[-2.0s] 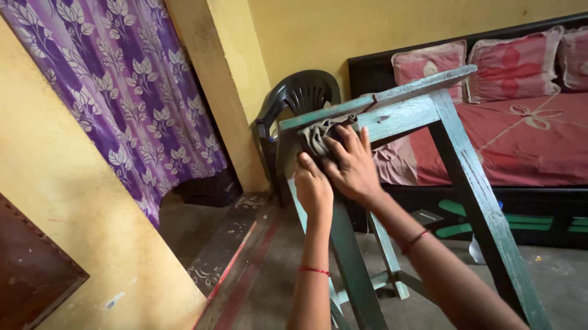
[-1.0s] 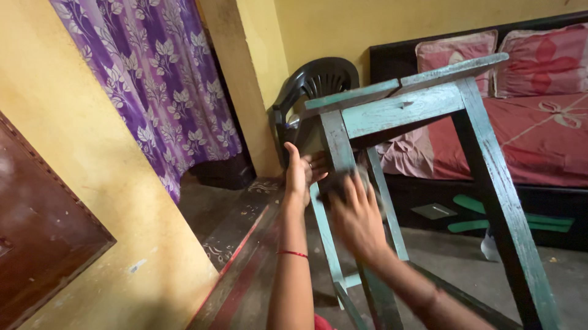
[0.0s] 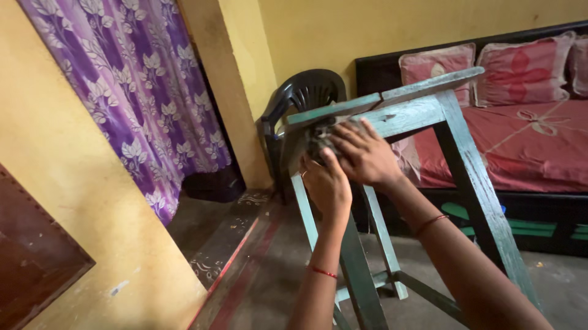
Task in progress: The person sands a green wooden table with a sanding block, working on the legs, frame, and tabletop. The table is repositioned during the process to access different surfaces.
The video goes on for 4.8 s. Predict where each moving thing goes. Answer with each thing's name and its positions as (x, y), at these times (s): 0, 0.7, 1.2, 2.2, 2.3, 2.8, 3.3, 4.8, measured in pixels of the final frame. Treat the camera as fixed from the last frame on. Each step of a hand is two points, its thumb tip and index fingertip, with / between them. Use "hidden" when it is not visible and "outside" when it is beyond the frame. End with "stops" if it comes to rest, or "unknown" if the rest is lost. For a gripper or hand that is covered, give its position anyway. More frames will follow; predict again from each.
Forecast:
grey-green cloth rag: (326, 139) (432, 111) (436, 121) (445, 116) (449, 124) (462, 129) (460, 126) (468, 147)
left hand: (328, 148)/(303, 148) (342, 163)/(306, 151) stops
right hand: (339, 158)/(332, 135) (433, 120)/(439, 102) (440, 135)/(448, 112) (443, 127)/(447, 102) (443, 137)/(448, 112) (440, 147)/(435, 129) (442, 142)/(433, 126) (455, 152)/(457, 149)

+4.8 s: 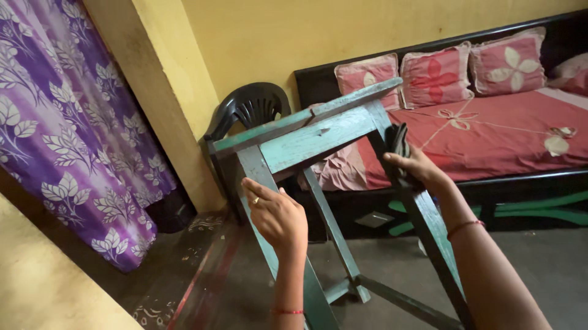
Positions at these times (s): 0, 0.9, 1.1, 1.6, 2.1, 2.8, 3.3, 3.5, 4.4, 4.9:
grey-green cloth rag: (398, 149) (396, 164) (404, 171) (415, 187) (399, 167) (439, 240) (391, 151) (389, 147) (412, 189) (419, 203)
left hand: (280, 188)/(242, 179) (286, 191)/(268, 166) (303, 178)/(290, 154) (318, 167)/(309, 136) (318, 171)/(307, 139) (325, 176)/(310, 140) stops
right hand: (387, 156)/(389, 153) (377, 180)/(406, 146) (391, 180)/(411, 156) (395, 194)/(419, 173) (382, 179)/(419, 148) (421, 250)/(450, 224) (376, 166)/(408, 135) (376, 159)/(400, 136) (396, 204)/(430, 173) (396, 226)/(424, 194)

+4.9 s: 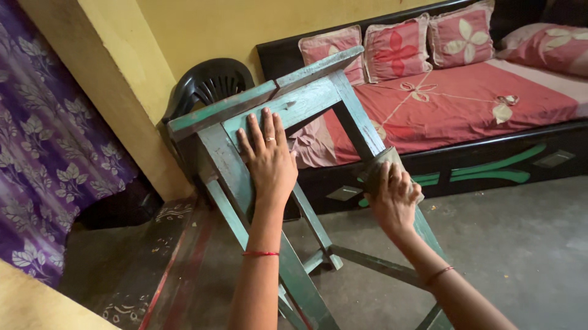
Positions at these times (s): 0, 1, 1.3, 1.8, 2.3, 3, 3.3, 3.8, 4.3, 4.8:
grey-green cloth rag: (383, 171) (389, 160) (384, 165) (361, 131) (350, 105) (364, 114) (356, 107) (363, 122) (381, 152) (388, 165)
left hand: (294, 152)/(273, 114) (295, 154)/(275, 115) (298, 153)/(275, 115) (299, 153)/(275, 115) (302, 153)/(279, 116) (301, 156)/(280, 118) (303, 159)/(282, 119) (304, 155)/(283, 118) (310, 148)/(294, 125) (310, 156)/(294, 127)
right hand: (363, 195)/(387, 162) (391, 151)/(399, 137) (390, 158)/(407, 147) (355, 140)/(370, 117) (342, 113)/(353, 89) (355, 137)/(341, 115) (346, 130)/(341, 110) (350, 137)/(379, 108) (369, 166)/(397, 142) (375, 179)/(404, 157)

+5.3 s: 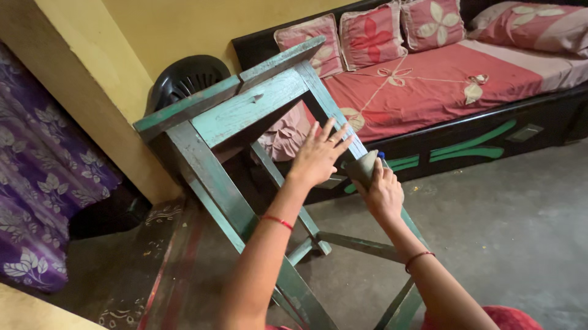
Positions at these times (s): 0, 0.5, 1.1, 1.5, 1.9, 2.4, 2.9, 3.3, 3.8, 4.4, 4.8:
grey-green cloth rag: (365, 168) (384, 201) (357, 160) (357, 161) (358, 160) (359, 165) (329, 121) (341, 137) (359, 162) (305, 82) (325, 108)
left hand: (334, 168)/(351, 136) (346, 176)/(352, 144) (347, 174)/(351, 142) (346, 177)/(351, 145) (347, 176)/(352, 143) (346, 175)/(349, 144) (317, 148)/(307, 124) (322, 148)/(323, 123) (322, 151)/(326, 125) (299, 133)/(290, 110) (296, 133)/(285, 109)
right hand: (355, 182)/(379, 159) (375, 210)/(396, 188) (346, 176)/(362, 145) (346, 178)/(362, 149) (346, 177)/(365, 153) (346, 179)/(366, 152) (323, 138)/(339, 112) (334, 153)/(354, 130) (363, 162)/(369, 157) (303, 72)/(311, 75) (320, 85)/(310, 109)

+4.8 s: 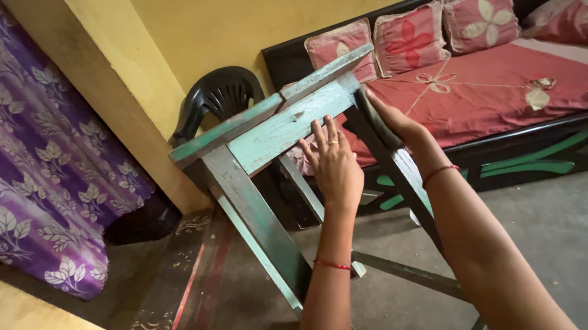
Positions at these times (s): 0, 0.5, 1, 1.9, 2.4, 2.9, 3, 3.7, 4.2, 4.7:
grey-green cloth rag: (375, 119) (417, 186) (402, 162) (367, 119) (364, 121) (380, 144) (389, 150) (405, 192) (400, 152) (307, 114)
left hand: (345, 151)/(332, 123) (343, 151)/(334, 130) (345, 153)/(336, 138) (341, 153)/(330, 125) (338, 154)/(334, 143) (341, 152)/(335, 142) (341, 152)/(336, 145) (279, 196)/(251, 164) (275, 189)/(249, 166) (269, 188)/(247, 163)
right hand: (372, 93)/(356, 119) (415, 161)/(402, 177) (376, 156)/(400, 140) (348, 130)/(370, 98) (338, 115)/(367, 87) (355, 150)/(388, 117) (368, 160)/(397, 128) (383, 196)/(415, 168) (409, 129)/(415, 130) (287, 128)/(308, 104)

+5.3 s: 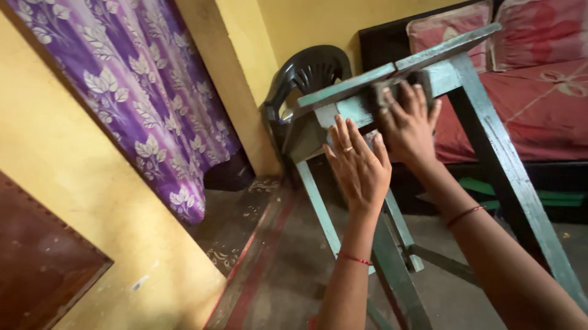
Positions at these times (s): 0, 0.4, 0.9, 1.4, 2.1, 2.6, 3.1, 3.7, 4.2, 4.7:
grey-green cloth rag: (401, 99) (335, 119) (335, 145) (331, 133) (337, 138) (332, 126) (329, 124) (324, 127) (332, 136) (328, 121)
left hand: (378, 134)/(347, 118) (325, 144)/(315, 135) (309, 147)/(286, 139) (345, 123)/(302, 120) (362, 138)/(314, 128) (344, 114)/(301, 124) (345, 113)/(317, 117) (351, 133)/(320, 116) (356, 145)/(329, 126) (349, 123)/(311, 114)
right hand: (383, 115)/(387, 92) (333, 146)/(328, 123) (336, 144)/(341, 121) (358, 163)/(375, 152) (386, 155)/(357, 161) (374, 161)/(368, 154) (374, 158)/(363, 153) (371, 160)/(365, 152) (378, 151)/(362, 145) (376, 155)/(363, 152)

